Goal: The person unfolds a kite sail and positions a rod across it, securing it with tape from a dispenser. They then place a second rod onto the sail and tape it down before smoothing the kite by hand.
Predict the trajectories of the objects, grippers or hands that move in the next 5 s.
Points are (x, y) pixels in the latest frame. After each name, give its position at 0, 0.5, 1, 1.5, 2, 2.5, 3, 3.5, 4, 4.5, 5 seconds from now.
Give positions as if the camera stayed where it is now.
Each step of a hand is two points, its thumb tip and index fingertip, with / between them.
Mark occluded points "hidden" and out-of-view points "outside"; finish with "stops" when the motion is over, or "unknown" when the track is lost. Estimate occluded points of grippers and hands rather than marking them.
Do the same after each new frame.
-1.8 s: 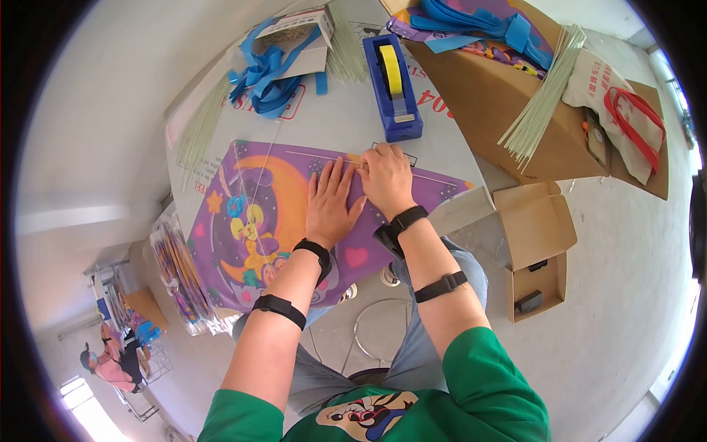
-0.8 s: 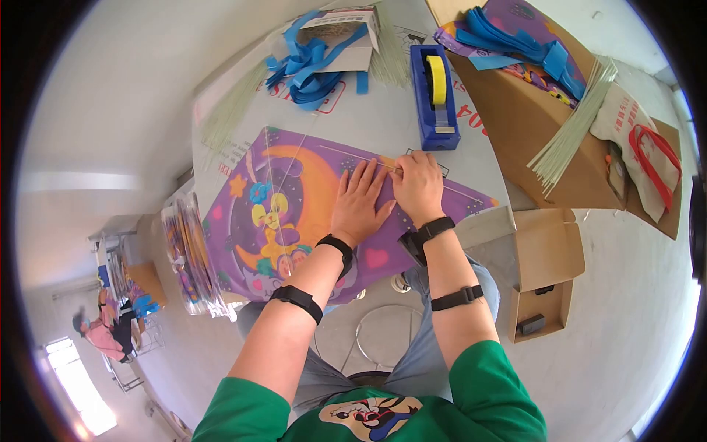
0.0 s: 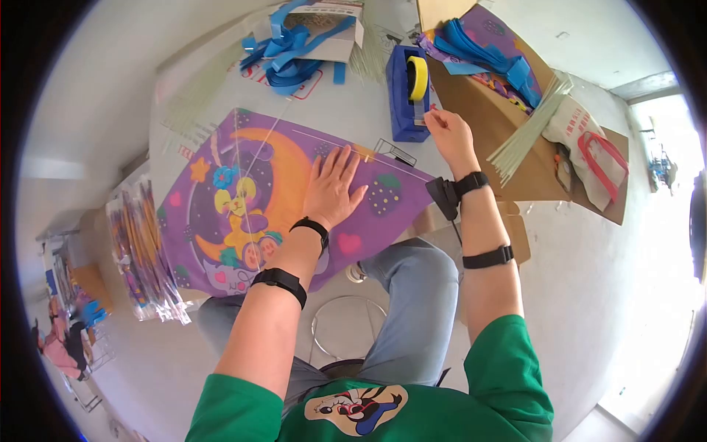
short piece of clear tape: (421, 115) (422, 117) (424, 129) (426, 130) (378, 156) (375, 156) stops
right hand: (425, 119)/(429, 120) (423, 116)/(423, 117) (426, 129)/(426, 132) (422, 130)/(423, 133) (379, 156)/(378, 157) (377, 157)/(382, 156) (376, 157)/(386, 158) (375, 155)/(387, 157) (379, 168)/(375, 158) (381, 174)/(377, 157) (378, 180)/(373, 163)

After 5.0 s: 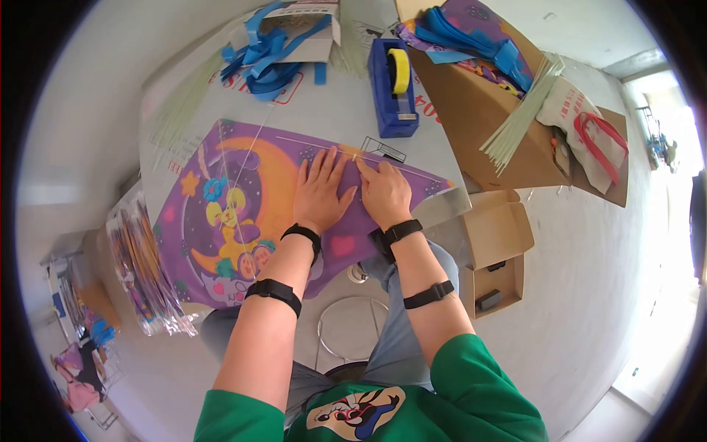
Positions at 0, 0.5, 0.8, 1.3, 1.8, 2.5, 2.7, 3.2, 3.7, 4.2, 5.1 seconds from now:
thin white kite rod: (252, 145) (252, 145) (252, 145) (252, 145) (252, 145) (252, 145) (252, 145) (249, 157) (250, 153) (373, 260) (406, 227)
short piece of clear tape: (356, 156) (370, 157) (370, 157) hidden hidden hidden hidden hidden hidden hidden hidden
long strip of clear tape: hidden hidden hidden hidden hidden (407, 99) (410, 98) (409, 127) (409, 128) (407, 134) (415, 246)
left hand: (353, 188)/(343, 156) (352, 188)/(345, 157) (351, 187)/(340, 155) (354, 189)/(343, 156) (312, 179)/(303, 152) (288, 222)/(274, 194) (289, 221)/(275, 193) (247, 190)/(239, 188) (233, 194)/(227, 196) (368, 288)/(369, 289) (407, 276)/(409, 275)
right hand: (367, 180)/(360, 162) (376, 177)/(376, 157) (378, 179)/(375, 159) (377, 168)/(377, 150) (392, 150)/(391, 142) (408, 103)/(409, 106) (410, 103)/(412, 107) (420, 144)/(419, 151) (417, 141)/(418, 150) (410, 144)/(413, 154) (417, 314)/(413, 318)

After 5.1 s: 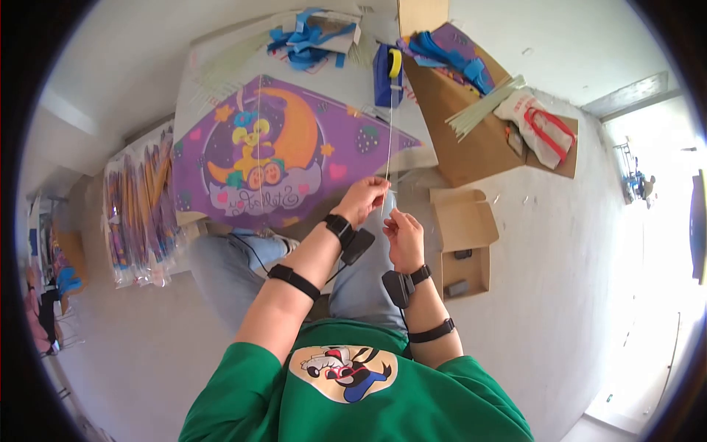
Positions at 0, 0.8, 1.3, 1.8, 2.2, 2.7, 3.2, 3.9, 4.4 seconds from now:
thin white kite rod: (389, 152) (389, 161) (234, 139) (230, 125) stops
long strip of clear tape: (395, 149) (394, 156) (397, 155) (397, 149) (403, 147) (401, 161) (378, 146) (357, 106) (359, 107)
left hand: (388, 185)/(389, 186) (389, 186)/(389, 188) (238, 160)/(234, 165) (322, 115)/(318, 118) (396, 85)/(397, 92) (398, 100)/(397, 102) (308, 99)/(308, 94) (283, 77)/(283, 76) (283, 83)/(284, 80)
right hand: (396, 210)/(392, 215) (392, 226)/(389, 231) (404, 229)/(401, 232) (404, 229)/(402, 233) (413, 233)/(409, 235) (412, 237)/(410, 241) (439, 213)/(437, 212) (421, 144)/(420, 147) (421, 148)/(421, 144)

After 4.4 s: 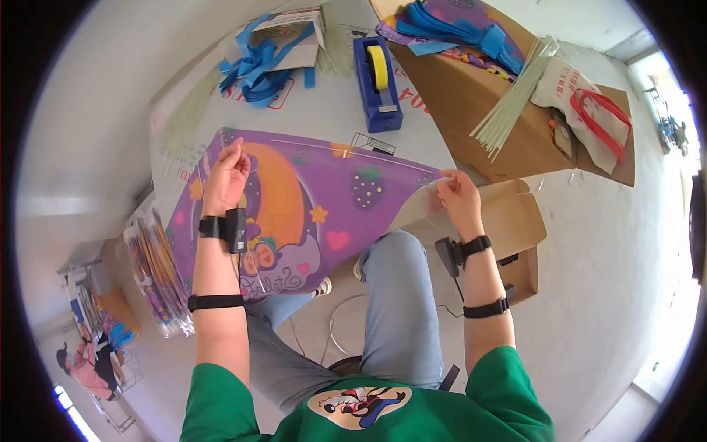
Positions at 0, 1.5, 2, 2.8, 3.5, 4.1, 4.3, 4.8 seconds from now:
left hand: (236, 148)/(238, 140) (243, 139)/(243, 135) (249, 136)/(248, 134) (255, 138)/(254, 137) (258, 136)/(256, 135) stops
right hand: (441, 184)/(440, 176) (435, 177)/(435, 175) (436, 173)/(437, 173) (435, 171)/(436, 172) (438, 172)/(438, 170) (437, 172)/(449, 166) stops

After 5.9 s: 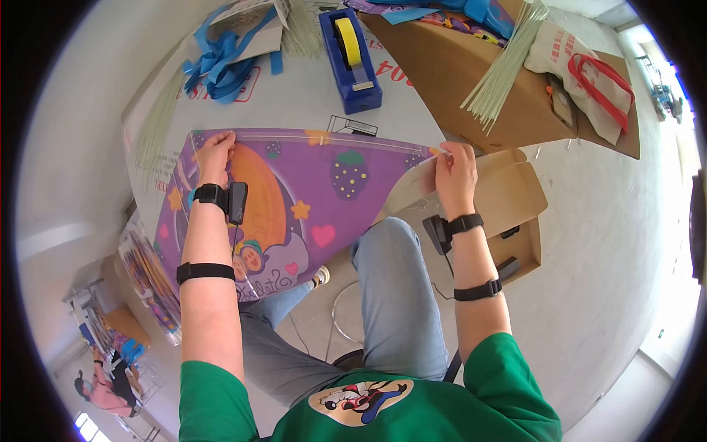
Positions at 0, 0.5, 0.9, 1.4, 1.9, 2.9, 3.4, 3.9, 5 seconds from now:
left hand: (233, 134)/(231, 132) (234, 134)/(232, 132) (235, 132)/(233, 132) (236, 134)/(233, 134) (241, 135)/(232, 134) (238, 133)/(233, 132) (239, 132)/(233, 133) (236, 134)/(221, 134) (297, 159)/(291, 127)
right hand: (439, 157)/(443, 147) (407, 179)/(418, 146) (405, 181)/(413, 148) unknown

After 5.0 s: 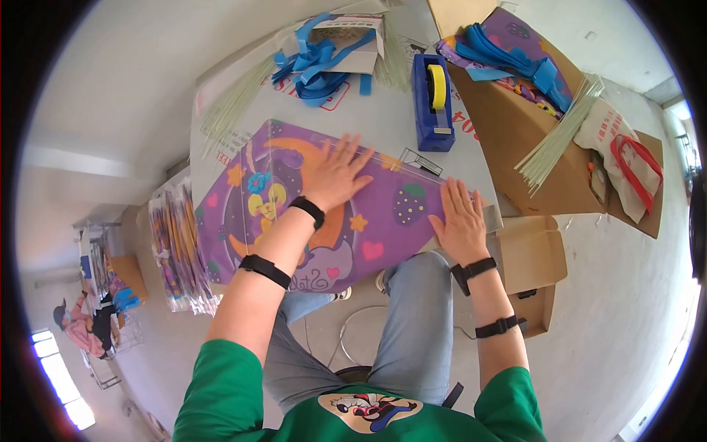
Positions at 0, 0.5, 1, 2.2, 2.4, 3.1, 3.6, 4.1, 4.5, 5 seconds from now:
short piece of clear tape: hidden hidden hidden (445, 127) (442, 132) (425, 168) (403, 170) (399, 170) stops
left hand: (367, 177)/(369, 147) (392, 191)/(395, 161) (342, 165)/(335, 139) (335, 180)/(327, 158) unknown
right hand: (434, 215)/(448, 184) (403, 205)/(410, 171) (433, 213)/(440, 182) (449, 123)/(448, 123) (452, 129)/(451, 131) (430, 167)/(430, 166) (405, 171)/(407, 164) (401, 171)/(416, 166) stops

